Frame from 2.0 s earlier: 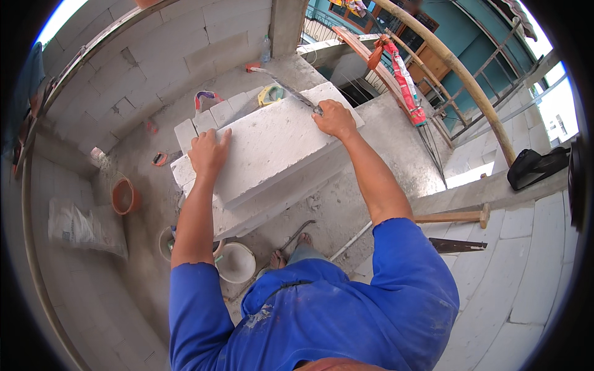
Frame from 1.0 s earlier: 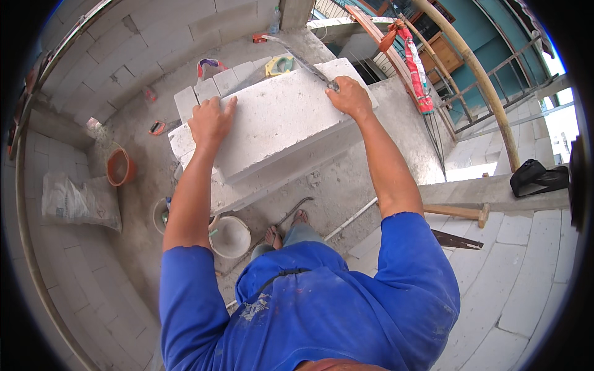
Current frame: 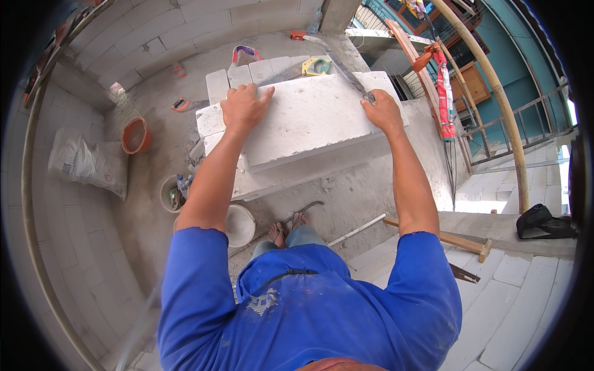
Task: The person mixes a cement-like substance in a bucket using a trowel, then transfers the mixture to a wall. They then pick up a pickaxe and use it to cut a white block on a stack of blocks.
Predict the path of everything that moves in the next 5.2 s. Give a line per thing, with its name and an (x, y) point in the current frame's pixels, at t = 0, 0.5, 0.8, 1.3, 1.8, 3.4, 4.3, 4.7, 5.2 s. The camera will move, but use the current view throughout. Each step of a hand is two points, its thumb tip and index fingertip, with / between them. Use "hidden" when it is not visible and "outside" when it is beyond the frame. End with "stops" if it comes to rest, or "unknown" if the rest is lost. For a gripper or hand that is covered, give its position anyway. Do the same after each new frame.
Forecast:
hooked metal blade with wooden handle: (358, 86) (356, 87) (350, 84) (418, 151) (430, 191) (466, 23) (444, 8) (440, 5) (438, 8)
left hand: (272, 91)/(253, 91) (267, 92)/(251, 93) (260, 91)/(245, 89) (227, 97)/(213, 94) (317, 56)/(299, 49) (343, 76)/(328, 84) (346, 79)/(338, 88) stops
right hand: (364, 102)/(372, 97) (362, 104)/(371, 100) (356, 103)/(365, 100) (411, 171)/(410, 171) (425, 203)/(425, 205) (464, 17)/(464, 18) (443, 6)/(443, 8) stops

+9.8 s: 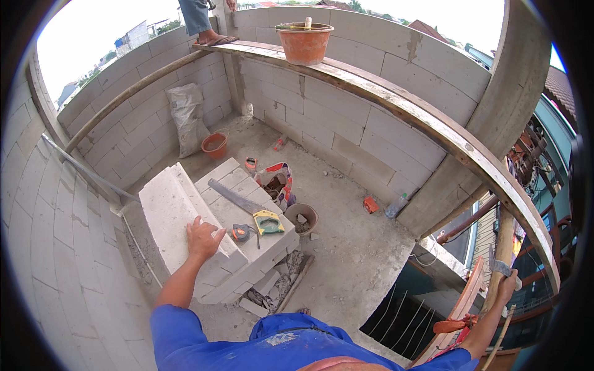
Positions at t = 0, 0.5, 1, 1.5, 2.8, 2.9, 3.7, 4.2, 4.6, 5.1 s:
hooked metal blade with wooden handle: (502, 268) (503, 268) (505, 272) (506, 237) (481, 168) stops
right hand: (508, 275)/(512, 270) (509, 275)/(513, 270) (509, 278)/(514, 273) (520, 219)/(526, 216) (486, 158)/(490, 150) (485, 157)/(489, 151) (485, 165)/(489, 151) stops

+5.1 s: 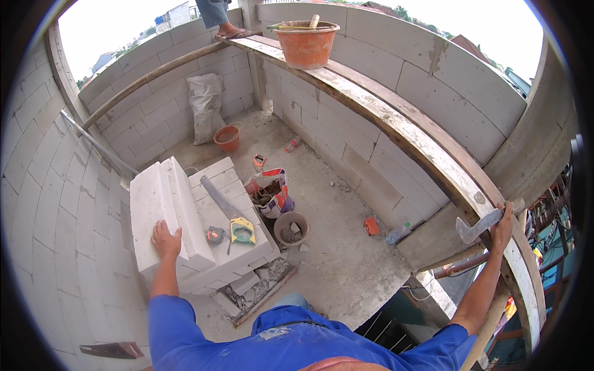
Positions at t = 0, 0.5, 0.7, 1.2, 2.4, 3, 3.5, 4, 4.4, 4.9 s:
right hand: (499, 218)/(506, 201) (499, 221)/(507, 203) (499, 220)/(507, 202) (499, 213)/(505, 202) (499, 207)/(505, 203) stops

